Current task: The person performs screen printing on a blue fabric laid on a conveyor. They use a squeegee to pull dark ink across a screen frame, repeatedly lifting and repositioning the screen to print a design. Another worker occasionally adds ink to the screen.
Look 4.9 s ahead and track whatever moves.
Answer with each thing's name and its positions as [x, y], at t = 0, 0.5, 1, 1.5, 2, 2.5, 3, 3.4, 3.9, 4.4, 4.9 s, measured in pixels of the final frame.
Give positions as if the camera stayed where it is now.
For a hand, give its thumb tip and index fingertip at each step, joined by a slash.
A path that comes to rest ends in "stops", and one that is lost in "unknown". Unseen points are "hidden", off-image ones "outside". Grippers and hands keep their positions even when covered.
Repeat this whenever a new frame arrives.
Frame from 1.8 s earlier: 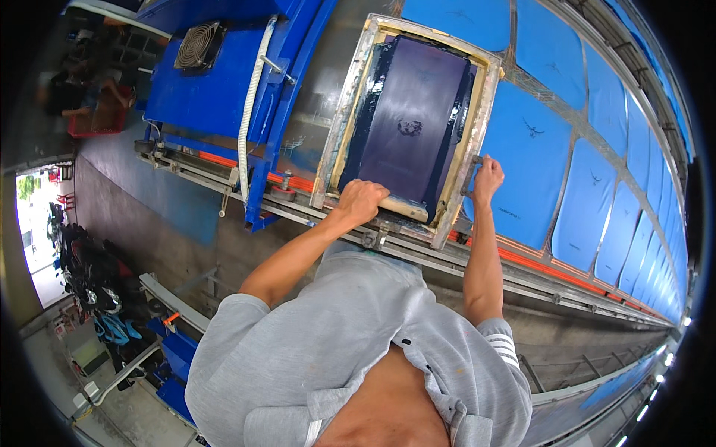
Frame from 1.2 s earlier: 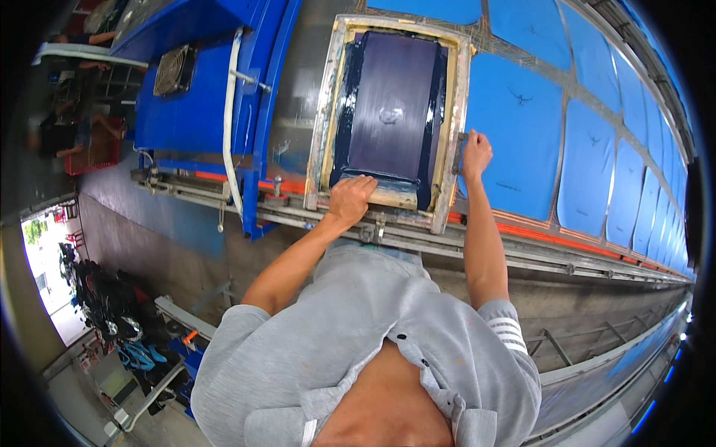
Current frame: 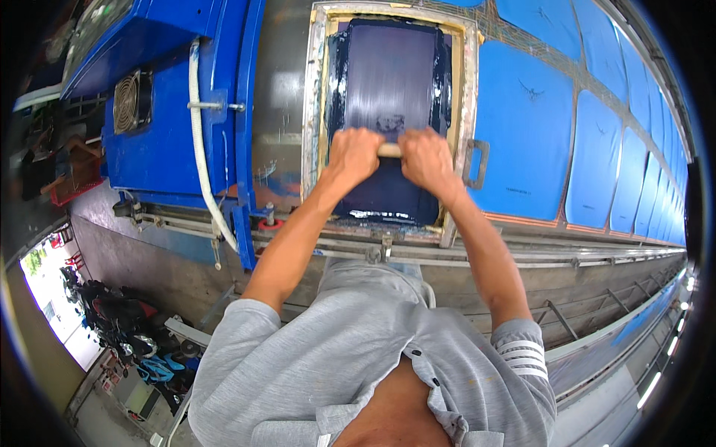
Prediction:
screen printing frame with dark ink: [389, 121] [389, 121] [389, 121] [389, 121] [386, 112] [387, 114] [389, 121] [394, 122] [406, 107] [326, 87] [233, 126]
wooden-handled squeegee: [389, 151] [389, 161] [403, 12] [386, 168] [383, 200] [380, 215] [392, 67] [389, 38] [332, 102] [204, 158] [144, 216]
left hand: [368, 149]/[379, 145] [371, 158]/[377, 156] [382, 13]/[389, 11] [367, 166]/[378, 161] [362, 200]/[377, 190] [361, 216]/[375, 201] [372, 70]/[388, 56] [378, 51]/[377, 45] [345, 114]/[298, 86] [191, 173]/[210, 153] [132, 243]/[142, 220]
right hand: [410, 151]/[407, 149] [409, 164]/[407, 159] [421, 16]/[420, 14] [408, 170]/[405, 166] [476, 136]/[483, 141] [478, 141]/[477, 154] [480, 155]/[481, 171] [474, 155]/[475, 144] [488, 140]/[491, 117] [473, 111]/[473, 74] [328, 77]/[316, 45]

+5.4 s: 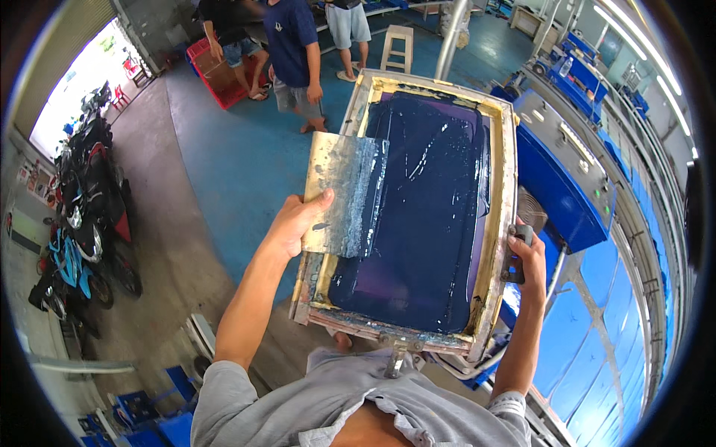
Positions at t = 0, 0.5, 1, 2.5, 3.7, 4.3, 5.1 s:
screen printing frame with dark ink: [412, 210] [421, 206] [422, 204] [499, 245] [428, 276] [353, 280] [390, 293]
wooden-handled squeegee: [345, 196] [349, 190] [340, 197] [429, 171] [414, 139] [469, 128] [490, 174]
left hand: [329, 189]/[331, 199] [335, 184]/[340, 190] [334, 199]/[337, 194] [412, 161]/[421, 162] [393, 135]/[418, 144] [480, 106]/[510, 156] [480, 160]/[487, 194]
right hand: [511, 241]/[510, 217] [514, 235]/[514, 211] [500, 232]/[504, 215] [510, 348]/[523, 357] [399, 412]/[410, 406] [252, 392]/[267, 393] [258, 348]/[264, 349]

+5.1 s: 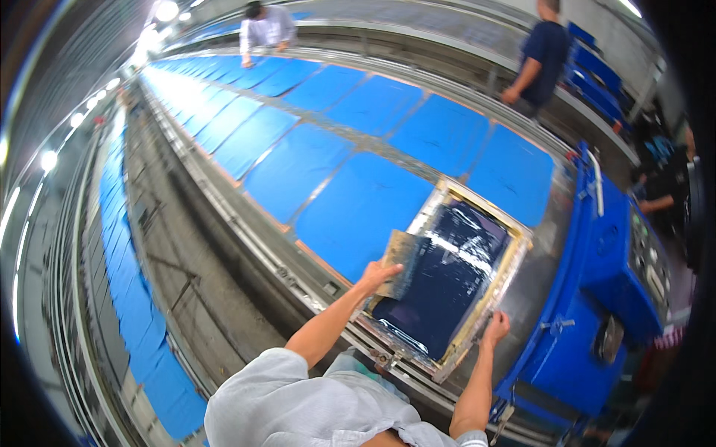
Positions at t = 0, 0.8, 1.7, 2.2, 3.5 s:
wooden-handled squeegee: [399, 265] [445, 291] [437, 309] [442, 300] [406, 345]
left hand: [403, 266]/[401, 266] [431, 291]/[430, 285] [426, 300]/[428, 300] [428, 291]/[433, 292] [394, 334]/[406, 331]
right hand: [497, 311]/[497, 312] [461, 299]/[467, 292] [454, 317]/[451, 314] [458, 310]/[456, 309] [440, 337]/[453, 331]

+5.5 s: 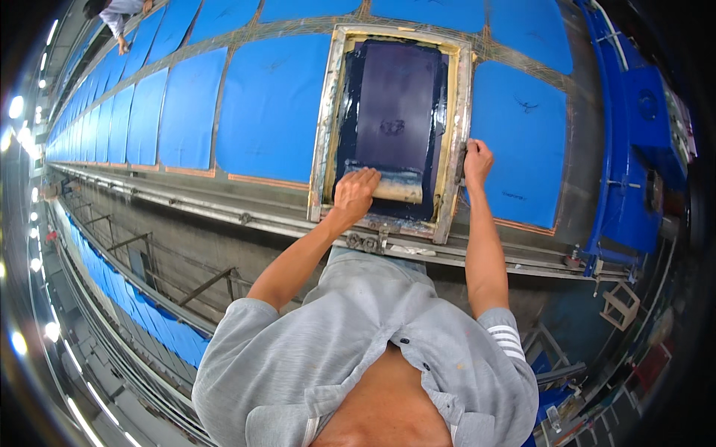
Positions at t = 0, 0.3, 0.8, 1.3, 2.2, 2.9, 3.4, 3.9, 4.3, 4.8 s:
screen printing frame with dark ink: [392, 127] [391, 127] [391, 127] [391, 127] [391, 127] [391, 127] [375, 118] [288, 115] [299, 116] [287, 118]
wooden-handled squeegee: [383, 186] [400, 87] [407, 45] [386, 199] [405, 51] [383, 206] [367, 204] [273, 177] [275, 188] [279, 130]
left hand: [367, 188]/[377, 174] [385, 89]/[395, 80] [391, 43]/[395, 42] [370, 199]/[380, 191] [386, 51]/[393, 50] [365, 209]/[374, 202] [348, 205]/[361, 193] [258, 178]/[268, 169] [264, 191]/[269, 185] [266, 133]/[271, 126]
right hand: [471, 140]/[470, 141] [473, 105]/[482, 102] [424, 51]/[424, 48] [403, 199]/[402, 195] [424, 56]/[423, 56] [411, 174]/[421, 160] [464, 123]/[465, 132] [365, 119]/[367, 128] [368, 118]/[372, 124] [361, 114]/[375, 111]

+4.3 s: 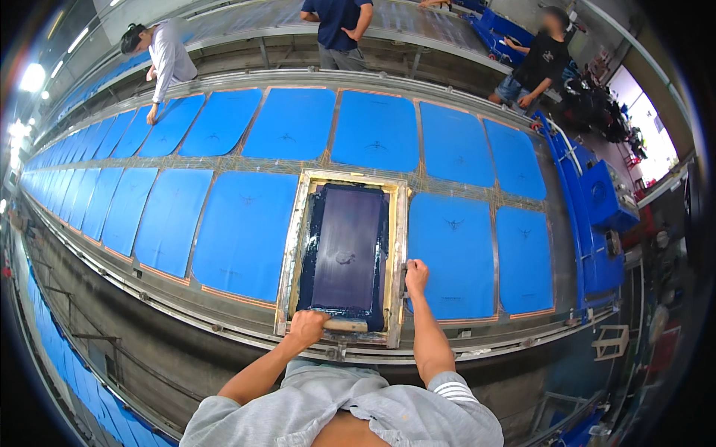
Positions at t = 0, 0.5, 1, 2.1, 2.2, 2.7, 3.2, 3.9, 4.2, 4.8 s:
screen printing frame with dark ink: [347, 257] [342, 258] [342, 258] [342, 258] [342, 258] [342, 258] [342, 258] [335, 247] [266, 241] [251, 240]
wooden-handled squeegee: [333, 324] [341, 269] [358, 182] [343, 258] [348, 234] [352, 201] [334, 324] [325, 318] [249, 302] [234, 303]
left hand: [320, 327]/[325, 321] [326, 270]/[333, 265] [345, 182]/[345, 183] [325, 258]/[330, 256] [332, 234]/[334, 233] [337, 200]/[340, 200] [320, 325]/[325, 321] [308, 320]/[319, 309] [237, 303]/[246, 294] [222, 304]/[228, 300]
right hand: [410, 260]/[410, 265] [414, 256]/[422, 253] [367, 192]/[368, 187] [359, 260]/[357, 259] [364, 236]/[361, 235] [369, 204]/[366, 203] [348, 327]/[348, 320] [413, 246]/[413, 254] [329, 248]/[332, 255] [313, 247]/[318, 254]

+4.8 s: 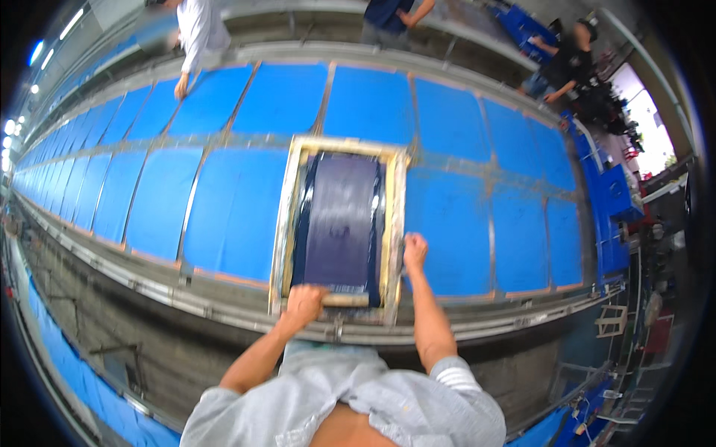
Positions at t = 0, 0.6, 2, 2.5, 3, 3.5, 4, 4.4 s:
screen printing frame with dark ink: [340, 227] [341, 235] [341, 235] [341, 235] [341, 235] [341, 235] [351, 230] [288, 222]
wooden-handled squeegee: [333, 298] [337, 260] [333, 291] [356, 167] [358, 224] [345, 287] [347, 288] [281, 273]
left hand: [318, 301]/[325, 296] [323, 264]/[332, 252] [317, 291]/[328, 287] [341, 166]/[346, 166] [347, 226]/[345, 225] [337, 298]/[337, 294] [339, 293]/[341, 290] [274, 279]/[276, 276]
right hand: [407, 233]/[409, 239] [409, 232]/[415, 232] [352, 293]/[348, 291] [372, 171]/[370, 171] [373, 231]/[373, 221] [365, 277]/[370, 263] [421, 223]/[424, 223] [356, 218]/[359, 219]

